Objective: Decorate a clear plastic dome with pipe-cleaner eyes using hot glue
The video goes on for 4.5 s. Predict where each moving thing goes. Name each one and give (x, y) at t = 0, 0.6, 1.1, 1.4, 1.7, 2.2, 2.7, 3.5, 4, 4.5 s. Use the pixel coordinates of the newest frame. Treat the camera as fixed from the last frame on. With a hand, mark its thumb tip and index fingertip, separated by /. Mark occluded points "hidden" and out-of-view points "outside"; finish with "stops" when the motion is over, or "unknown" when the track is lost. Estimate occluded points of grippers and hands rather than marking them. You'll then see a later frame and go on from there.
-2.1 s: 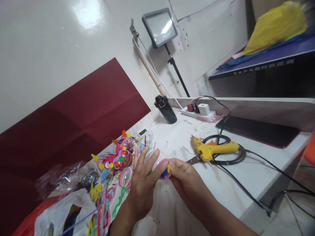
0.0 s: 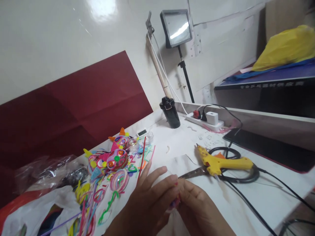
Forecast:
clear plastic dome with pipe-cleaner eye: (172, 203) (170, 204) (175, 212) (173, 210) (169, 204) (170, 201) (167, 205) (164, 194) (165, 199) (164, 198)
left hand: (167, 200)/(178, 189) (165, 200)/(174, 190) (165, 205)/(178, 198) (163, 202)/(175, 196) (165, 198)/(173, 191) (165, 199)/(172, 191) (162, 200)/(171, 190) (163, 193)/(177, 197) (162, 201)/(177, 200) (166, 206)/(175, 199)
right hand: (177, 186)/(173, 196) (173, 187)/(168, 192) (179, 197)/(176, 199) (181, 197)/(178, 201) (180, 190)/(174, 193) (180, 190)/(177, 196) (176, 193)/(174, 193) (175, 186)/(176, 191) (178, 192)/(173, 192) (177, 190)/(172, 186)

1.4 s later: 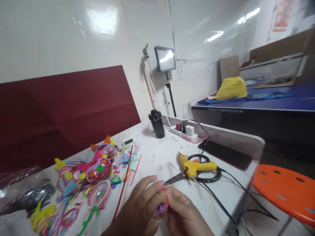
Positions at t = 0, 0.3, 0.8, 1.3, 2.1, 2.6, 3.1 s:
clear plastic dome with pipe-cleaner eye: (161, 208) (157, 205) (158, 201) (156, 204) (153, 196) (153, 199) (152, 199)
left hand: (151, 205)/(163, 196) (153, 202)/(161, 193) (153, 203)/(160, 192) (150, 204)/(160, 189) (150, 198)/(164, 198) (150, 204)/(164, 200) (154, 208)/(163, 199)
right hand: (169, 193)/(165, 200) (167, 188)/(161, 194) (168, 185)/(165, 194) (165, 188)/(162, 191) (164, 183)/(163, 191) (167, 188)/(161, 193) (165, 188)/(159, 188)

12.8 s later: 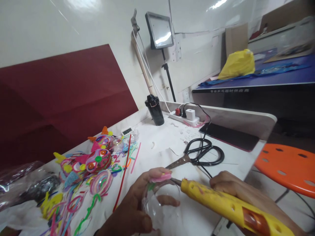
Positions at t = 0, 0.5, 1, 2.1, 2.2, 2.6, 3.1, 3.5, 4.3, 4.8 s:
clear plastic dome with pipe-cleaner eye: (161, 203) (162, 202) (162, 203) (162, 203) (162, 203) (163, 203) (164, 205) (165, 205) (165, 209) (163, 199)
yellow hot glue gun: (232, 210) (232, 210) (233, 213) (229, 209) (231, 211) (233, 214) (236, 215) (234, 213) (224, 183) (219, 170)
right hand: (234, 214)/(215, 201) (217, 206)/(206, 189) (227, 214)/(210, 203) (222, 212)/(208, 194) (219, 210)/(206, 191) (223, 215)/(209, 195) (221, 213)/(208, 191) (222, 212)/(209, 192) unknown

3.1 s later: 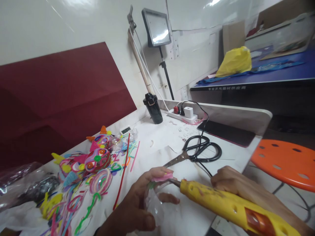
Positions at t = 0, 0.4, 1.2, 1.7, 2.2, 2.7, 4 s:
clear plastic dome with pipe-cleaner eye: (163, 201) (163, 200) (164, 204) (162, 195) (160, 191) (163, 196) (168, 199)
yellow hot glue gun: (232, 208) (231, 207) (220, 178) (215, 165) (190, 148) (199, 151) (199, 151)
left hand: (153, 232)/(161, 177) (153, 232)/(161, 176) (155, 212)/(161, 175) (154, 204)/(160, 168) (148, 202)/(156, 165) (160, 219)/(163, 172) (167, 226)/(172, 178)

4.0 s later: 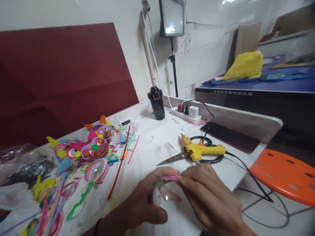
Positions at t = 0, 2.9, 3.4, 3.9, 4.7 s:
clear plastic dome with pipe-cleaner eye: (169, 197) hidden hidden (174, 201) (169, 196)

